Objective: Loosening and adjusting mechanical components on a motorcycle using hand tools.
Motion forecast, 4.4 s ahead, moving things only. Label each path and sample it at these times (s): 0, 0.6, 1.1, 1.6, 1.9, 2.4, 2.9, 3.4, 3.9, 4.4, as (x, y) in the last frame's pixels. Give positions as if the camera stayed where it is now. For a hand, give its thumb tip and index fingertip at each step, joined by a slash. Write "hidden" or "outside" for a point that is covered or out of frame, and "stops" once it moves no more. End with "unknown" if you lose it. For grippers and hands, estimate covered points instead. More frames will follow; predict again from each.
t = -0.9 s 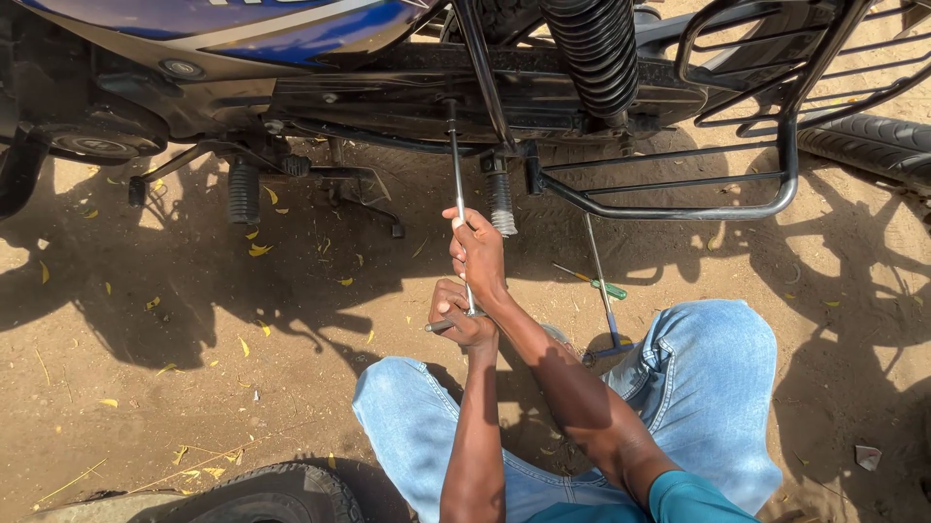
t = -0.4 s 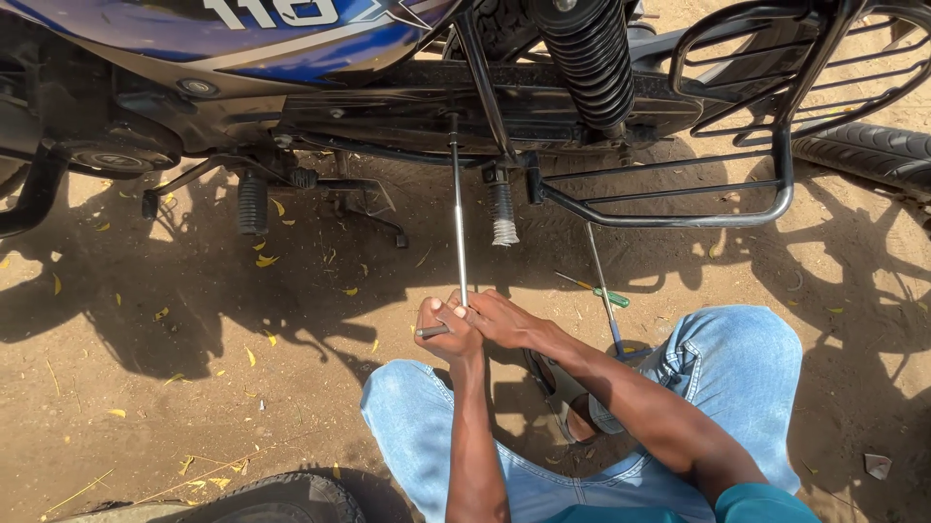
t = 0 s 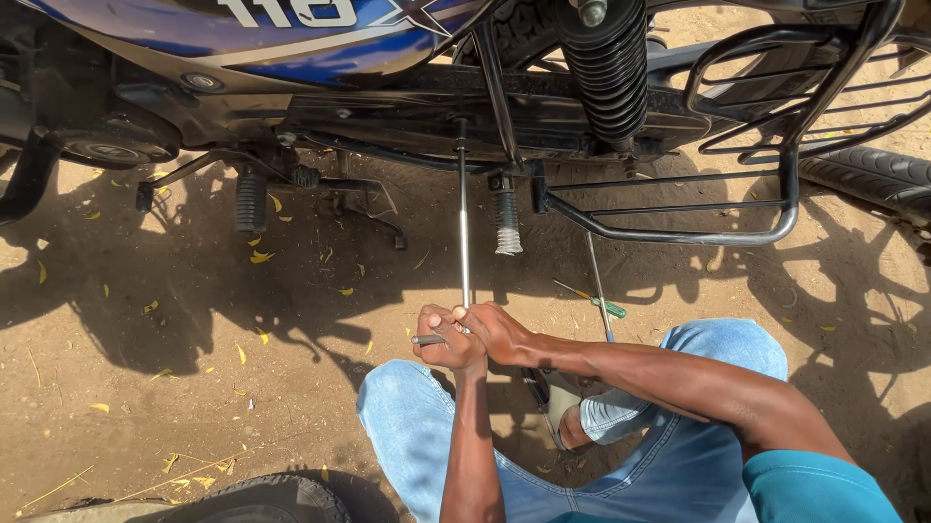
silver T-handle socket wrench: (464, 238) (459, 261) (465, 246) (448, 241) (454, 240) (462, 249) (462, 248) (464, 247) (460, 246) (455, 245)
left hand: (433, 312)/(455, 327) (413, 329)/(444, 328) (486, 351)/(464, 334) (433, 335)/(460, 350) (440, 353)/(449, 349) (440, 366)/(451, 357) (447, 365)/(454, 355) (445, 364)/(453, 356) (417, 371)/(419, 364) (434, 331)/(463, 344)
right hand: (458, 311)/(461, 341) (453, 301)/(449, 308) (459, 281)/(453, 290) (448, 277)/(434, 283) (447, 277)/(450, 286) (454, 269)/(452, 276) (456, 264)/(452, 271) (460, 255)/(454, 258) (458, 253)/(452, 258) (455, 250)/(443, 249)

